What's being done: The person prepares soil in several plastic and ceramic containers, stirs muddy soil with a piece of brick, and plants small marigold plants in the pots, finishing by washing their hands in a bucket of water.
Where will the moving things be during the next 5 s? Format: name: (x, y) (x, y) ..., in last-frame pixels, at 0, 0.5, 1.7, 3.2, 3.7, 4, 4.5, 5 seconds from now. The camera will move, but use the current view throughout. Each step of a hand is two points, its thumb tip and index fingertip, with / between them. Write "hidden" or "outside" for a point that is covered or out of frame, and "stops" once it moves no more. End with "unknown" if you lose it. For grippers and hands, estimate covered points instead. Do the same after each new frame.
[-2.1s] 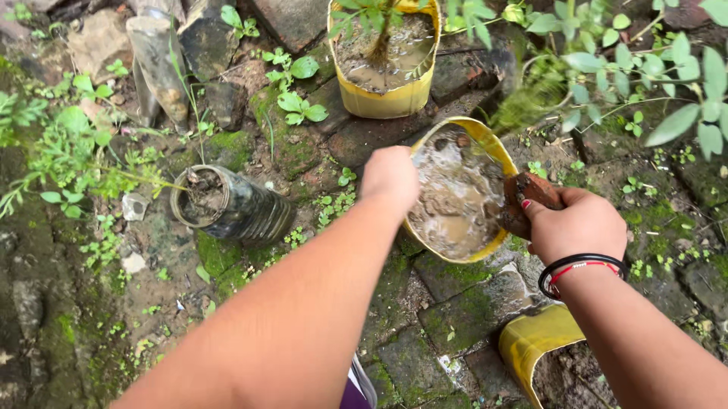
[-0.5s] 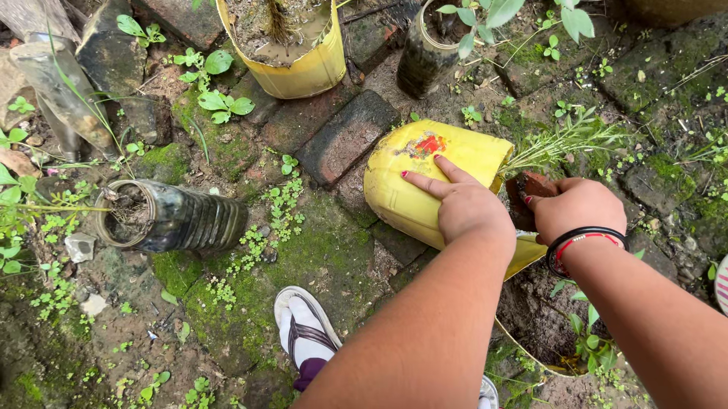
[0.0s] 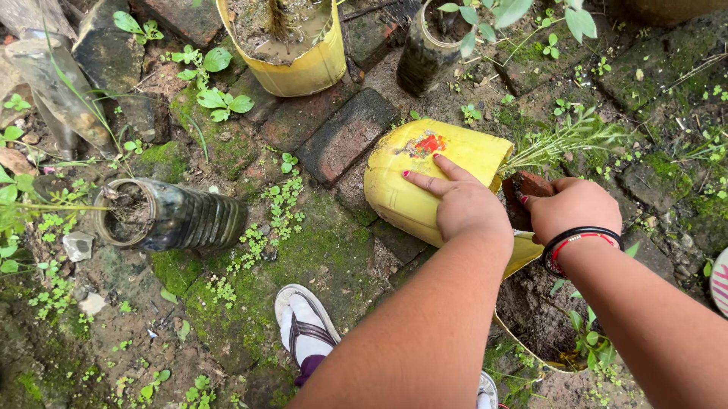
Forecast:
yellow plastic pot with muddy soil and a thin seedling: (444, 185) (418, 168) (384, 139) (367, 142) stops
muddy reddish brick piece: (524, 197) (488, 168) (354, 131) (342, 128) (339, 127) (324, 133) (341, 128) (329, 144)
left hand: (467, 210)/(446, 163) (422, 168)/(410, 158) (331, 132)/(334, 131) (313, 142)/(318, 138) (316, 138)/(324, 139) (311, 148)/(313, 124) (309, 155)/(311, 122) (308, 148)/(310, 122)
right hand: (527, 202)/(545, 201) (486, 169)/(501, 172) (352, 135)/(369, 132) (342, 133)/(356, 126) (339, 135)/(351, 124) (326, 132)/(340, 130) (343, 132)/(358, 124) (333, 146)/(346, 143)

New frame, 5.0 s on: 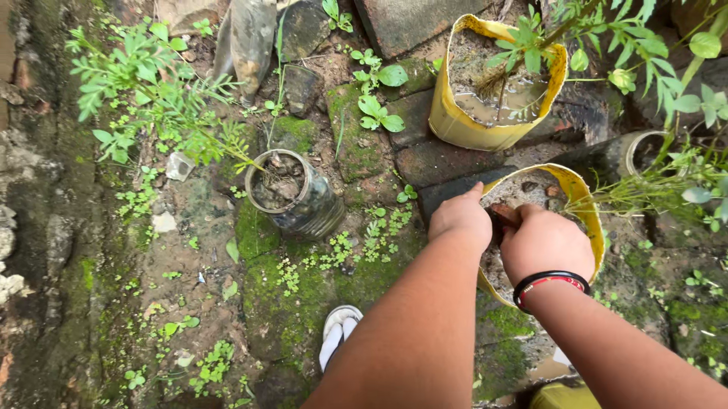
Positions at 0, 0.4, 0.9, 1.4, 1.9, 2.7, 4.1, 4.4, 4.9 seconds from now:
muddy reddish brick piece: (503, 219) (515, 220) (508, 218) (508, 227) (513, 224) (512, 230) (529, 234) (549, 250) (528, 260)
left hand: (470, 207)/(478, 182) (466, 215)/(471, 188) (466, 231)/(465, 201) (470, 234)/(462, 199) (467, 226)/(460, 201) (470, 216)/(460, 214) (467, 205)/(461, 220) (479, 251)/(461, 223) (484, 275)/(467, 253)
right hand: (510, 225)/(518, 226) (517, 228)/(529, 222) (512, 228)/(525, 222) (517, 229)/(526, 231) (519, 232)/(528, 224) (515, 238)/(523, 228) (530, 240)/(537, 233) (550, 255)/(565, 244) (530, 266)/(539, 251)

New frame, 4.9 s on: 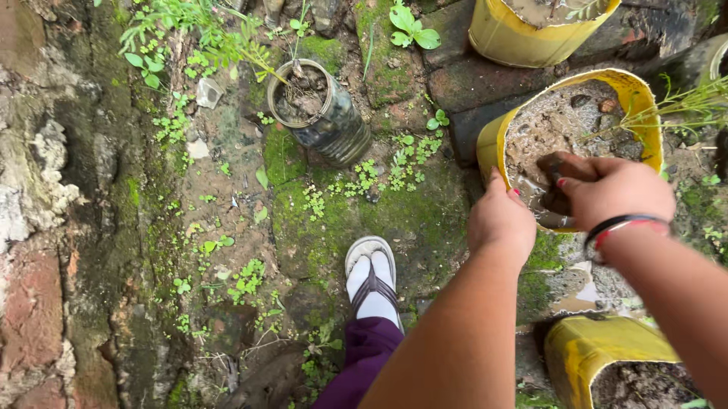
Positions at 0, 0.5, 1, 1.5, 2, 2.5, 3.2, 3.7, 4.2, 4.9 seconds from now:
muddy reddish brick piece: (563, 177) (568, 183) (577, 181) (575, 193) (628, 184) (594, 187) (542, 179) (546, 173) (537, 159) (534, 176)
left hand: (511, 192)/(494, 171) (509, 192)/(492, 169) (519, 201)/(494, 170) (517, 203)/(489, 167) (507, 175)/(483, 149) (508, 176)/(492, 130) (499, 156)/(500, 120) stops
right hand: (563, 183)/(577, 169) (568, 190)/(587, 185) (573, 185)/(585, 186) (574, 201)/(594, 196) (625, 186)/(639, 183) (593, 197)/(608, 192) (542, 170)/(558, 180) (545, 177)/(567, 173) (546, 166)/(556, 161) (539, 185)/(551, 179)

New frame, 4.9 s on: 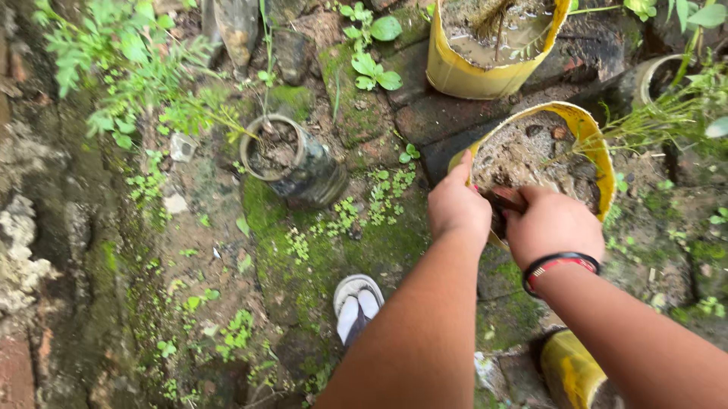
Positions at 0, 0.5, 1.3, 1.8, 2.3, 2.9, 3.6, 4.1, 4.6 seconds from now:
yellow plastic pot with muddy soil and a thin seedling: (535, 173) (533, 176) (562, 184) (562, 184) hidden hidden hidden hidden hidden
muddy reddish brick piece: (504, 203) (547, 209) (671, 130) hidden hidden hidden hidden hidden hidden
left hand: (469, 189)/(467, 152) (468, 193)/(465, 147) outside unknown
right hand: (510, 211)/(520, 204) (542, 219)/(558, 208) (691, 122)/(681, 146) unknown

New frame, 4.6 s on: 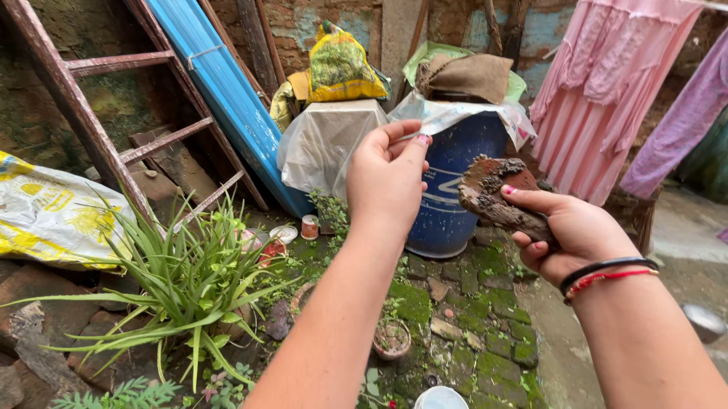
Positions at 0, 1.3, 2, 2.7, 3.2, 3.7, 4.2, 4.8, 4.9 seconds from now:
muddy reddish brick piece: (502, 194) (579, 239) (720, 236) (677, 179) (633, 124) (589, 104) (607, 111) (632, 110) (630, 109)
left hand: (426, 135)/(422, 126) (499, 159)/(501, 153) (644, 139)/(641, 130) (605, 111)/(607, 106) (571, 70)/(573, 67) (533, 58)/(534, 54) (556, 77)/(544, 75) (585, 68)/(568, 68) (585, 68)/(568, 67)
right hand: (512, 190)/(510, 199) (593, 239)/(593, 247) outside (690, 175)/(688, 183) (641, 121)/(639, 124) (596, 98)/(594, 103) (612, 108)/(609, 110) (638, 106)/(633, 107) (636, 105)/(631, 106)

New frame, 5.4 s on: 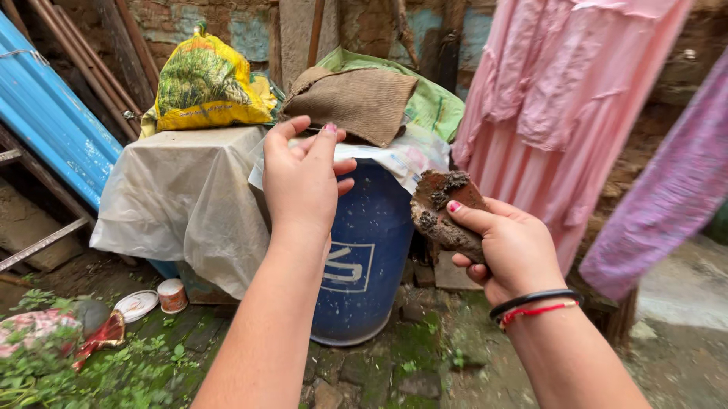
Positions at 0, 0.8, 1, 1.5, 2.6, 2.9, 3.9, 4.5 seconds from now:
muddy reddish brick piece: (447, 210) (309, 144) (279, 144) (214, 136) (73, 406) outside outside outside
left hand: (328, 128)/(309, 121) (231, 120)/(224, 113) (192, 130)/(182, 124) (139, 129)/(112, 124) outside outside outside outside
right hand: (454, 208)/(447, 204) (313, 138)/(311, 141) (282, 140)/(280, 142) (219, 130)/(211, 133) (69, 402)/(64, 408) outside outside outside

